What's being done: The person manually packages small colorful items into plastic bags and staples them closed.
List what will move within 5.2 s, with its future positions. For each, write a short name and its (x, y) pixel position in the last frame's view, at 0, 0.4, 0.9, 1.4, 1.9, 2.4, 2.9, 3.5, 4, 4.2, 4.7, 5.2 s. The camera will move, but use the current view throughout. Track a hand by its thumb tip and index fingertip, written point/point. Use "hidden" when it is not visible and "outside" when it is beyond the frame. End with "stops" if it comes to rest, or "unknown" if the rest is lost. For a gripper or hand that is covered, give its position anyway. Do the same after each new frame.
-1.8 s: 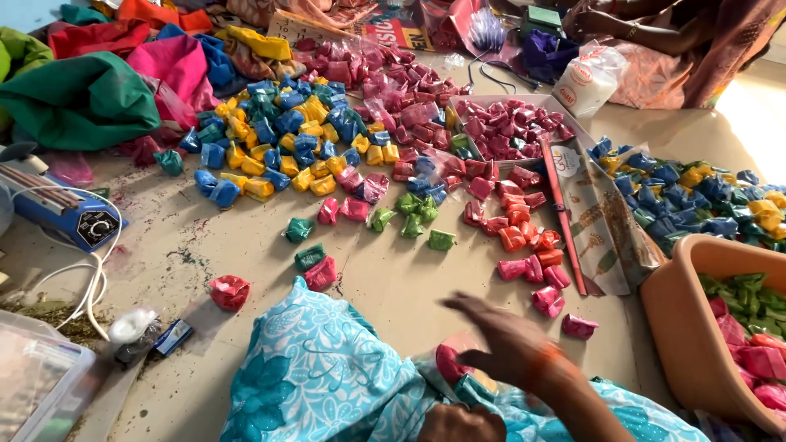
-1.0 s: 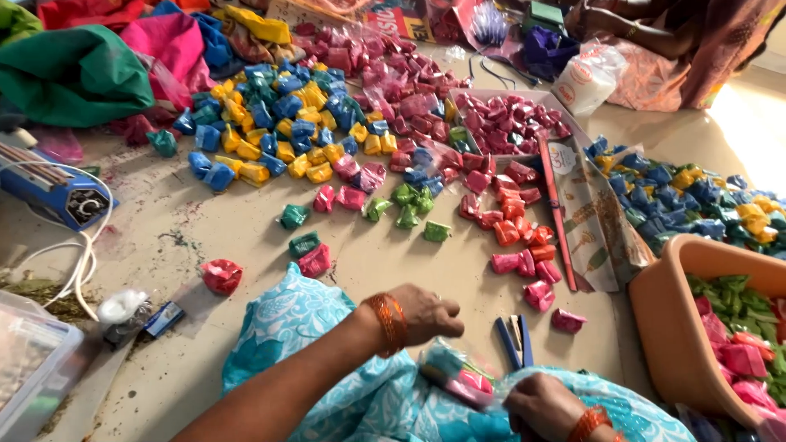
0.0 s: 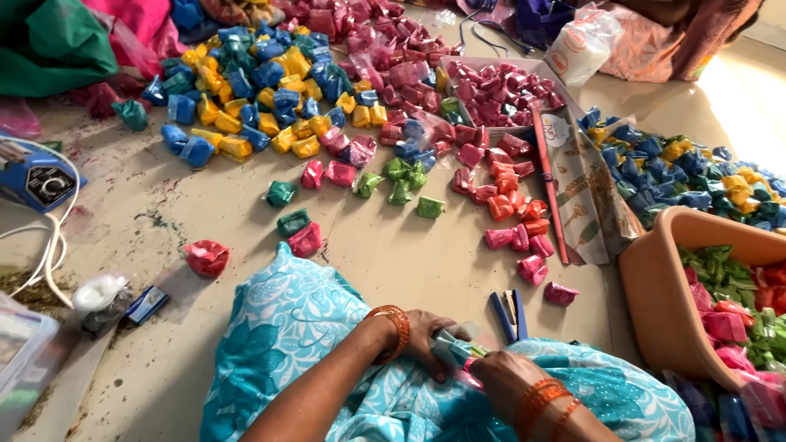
bunch of pink packets: (472, 367) (476, 371) (484, 370) (492, 369) (478, 367) (481, 366) (483, 365) (479, 364) (476, 367) (475, 368) (478, 363) (481, 358)
left hand: (437, 383)/(467, 340) (439, 382)/(465, 346) (440, 380)/(465, 341) (439, 377)/(465, 340) (436, 379)/(465, 343) (436, 378)/(468, 344) (436, 382)/(463, 345) (436, 380)/(465, 342) (437, 378)/(461, 343) (438, 379)/(460, 342) (442, 380)/(451, 352) (452, 370)/(468, 333)
right hand: (495, 386)/(484, 381) (491, 375)/(495, 375) outside (514, 387)/(512, 369) (497, 378)/(491, 366) (496, 366)/(494, 359) (495, 364)/(495, 359) (484, 375)/(479, 360) (477, 362)/(471, 353) (480, 360)/(475, 358) (445, 351)/(442, 346) (511, 350)/(536, 345)

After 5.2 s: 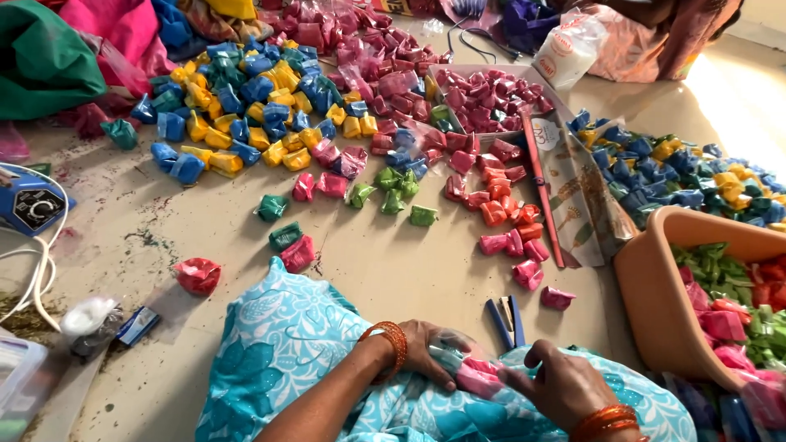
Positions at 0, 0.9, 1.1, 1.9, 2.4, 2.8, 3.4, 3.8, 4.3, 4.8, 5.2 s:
clear plastic bag of colorful packets: (464, 367) (470, 365) (470, 365) (477, 370) (481, 369) (480, 369) (478, 367) (468, 364) (461, 353) (459, 345) (463, 352)
bunch of pink packets: (479, 377) (486, 375) (486, 375) (483, 380) (487, 374) (483, 375) (484, 376) (478, 371) (473, 359) (474, 349) (476, 357)
left hand: (449, 391)/(465, 351) (418, 331)/(421, 319) (434, 347)/(431, 332) (476, 370)/(462, 319) (476, 374)/(465, 318) (475, 378)/(473, 328) (480, 347)/(474, 343) (477, 322)/(473, 338) (473, 310)/(476, 330) (459, 292)/(470, 318) (449, 290)/(472, 294)
right hand: (509, 368)/(535, 362) (560, 367)/(557, 356) (534, 390)/(532, 351) (484, 367)/(490, 330) (525, 384)/(512, 340) (484, 372)/(493, 337) (478, 355)/(494, 346) (504, 402)/(492, 365) (474, 345)/(473, 343) (498, 346)/(494, 332) (496, 374)/(488, 352)

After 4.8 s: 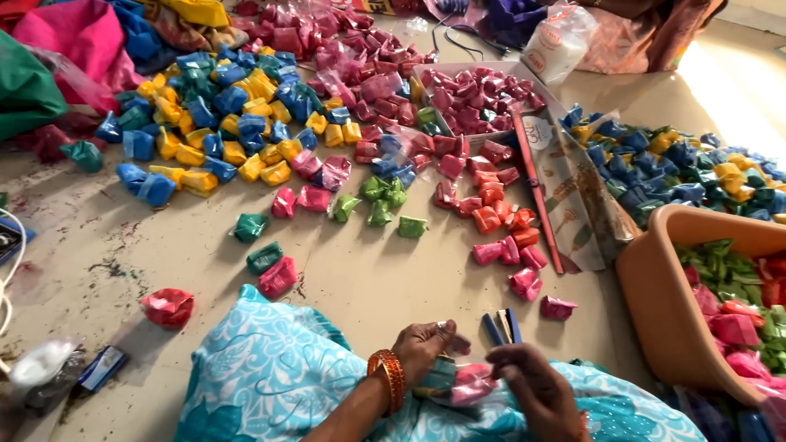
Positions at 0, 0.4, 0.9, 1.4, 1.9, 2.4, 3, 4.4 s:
clear plastic bag of colorful packets: (456, 381) (460, 387) (464, 394) (471, 391) (472, 395) (467, 398) (465, 392) (468, 400)
bunch of pink packets: (472, 383) (475, 392) (479, 401) (479, 398) (485, 401) (480, 404) stops
left hand: (453, 320)/(467, 346) (442, 319)/(468, 320) (438, 337)/(444, 331) (452, 393)/(429, 394) (431, 413)/(421, 403) (426, 413)/(433, 378) (444, 402)/(443, 358) (464, 410)/(454, 341)
right hand: (499, 377)/(493, 361) (498, 405)/(489, 382) (520, 376)/(512, 367) (500, 402)/(537, 404) (527, 391)/(548, 396) (539, 418)/(527, 392) (502, 424)/(496, 369) (484, 422)/(477, 373)

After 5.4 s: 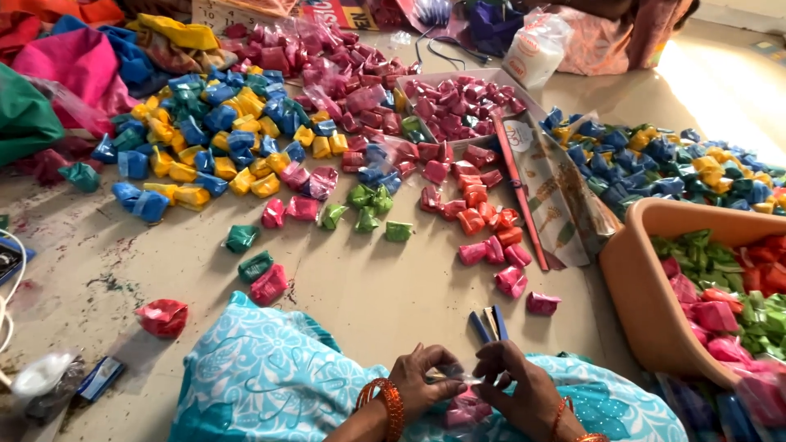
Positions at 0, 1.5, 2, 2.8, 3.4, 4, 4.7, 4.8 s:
clear plastic bag of colorful packets: (461, 403) (457, 408) (446, 374) (430, 348) (430, 351) (435, 361) stops
bunch of pink packets: (465, 409) (468, 409) (459, 375) (446, 328) (441, 321) (451, 349) stops
left hand: (464, 385)/(454, 373) (467, 391)/(468, 380) (454, 356)/(459, 352) (432, 304)/(432, 305) (425, 299)/(423, 303) (441, 324)/(436, 316) (441, 333)/(428, 307) (442, 332)/(430, 311)
right hand: (476, 394)/(481, 356) (492, 431)/(471, 410) (465, 349)/(465, 343) (454, 322)/(454, 284) (431, 338)/(435, 317) (450, 314)/(448, 320) (484, 300)/(458, 294) (481, 302)/(461, 289)

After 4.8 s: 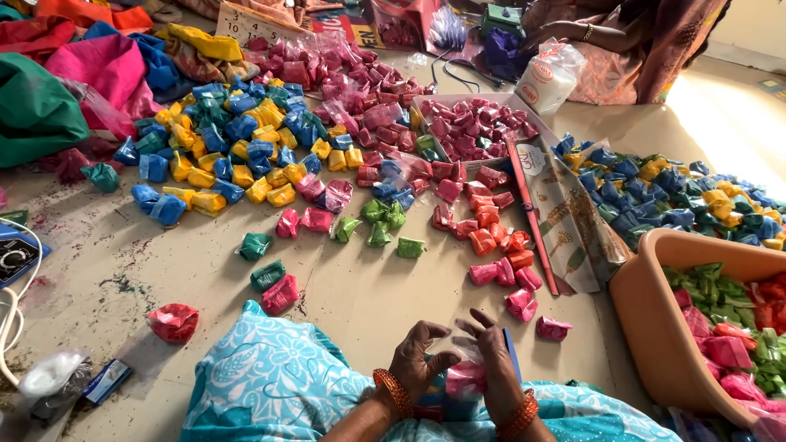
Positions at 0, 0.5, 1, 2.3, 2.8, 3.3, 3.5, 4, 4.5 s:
left hand: (457, 357)/(443, 333) (449, 343)/(438, 342) (456, 373)/(441, 313) (459, 349)/(458, 340) (457, 343)/(452, 336) (454, 357)/(460, 347) (457, 357)/(461, 346) (454, 356)/(455, 353) (444, 331)/(447, 327)
right hand: (496, 327)/(474, 312) (454, 359)/(465, 317) (487, 352)/(469, 327) (465, 345)/(457, 337) (497, 347)/(491, 330) (472, 357)/(472, 351) (470, 356)/(476, 353) (469, 351)/(476, 324) (457, 331)/(457, 330)

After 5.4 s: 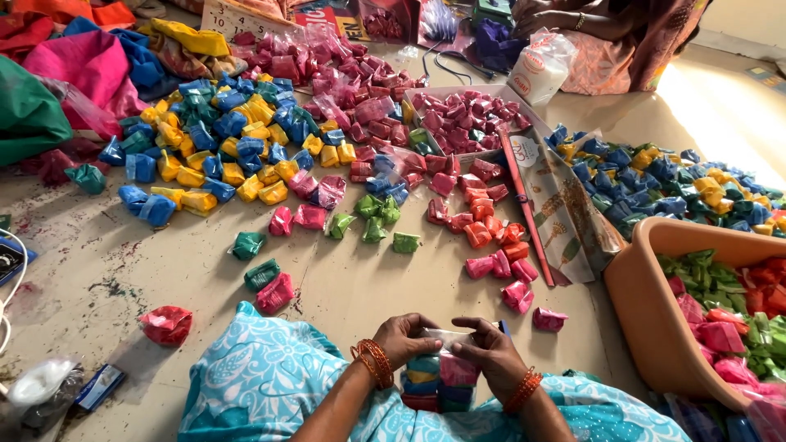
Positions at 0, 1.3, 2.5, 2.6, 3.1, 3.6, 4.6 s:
clear plastic bag of colorful packets: (440, 373) (441, 380) (445, 386) (446, 387) (444, 380) (447, 387) (433, 343)
blue stapler: (502, 329) (502, 329) (475, 344) (474, 349) (479, 353) (457, 353) (508, 345)
bunch of pink packets: (458, 368) (460, 370) (460, 378) (462, 378) (463, 376) (456, 355) (444, 322)
left hand: (439, 344)/(438, 333) (443, 352)/(443, 344) (450, 364)/(448, 357) (451, 364)/(449, 355) (432, 356)/(428, 349) (432, 357)/(433, 356) (434, 366)/(425, 326)
right hand: (457, 344)/(455, 324) (460, 348)/(457, 340) (464, 369)/(457, 327) (468, 368)/(457, 336) (467, 364)/(466, 342) (450, 370)/(444, 336) (439, 370)/(441, 330)

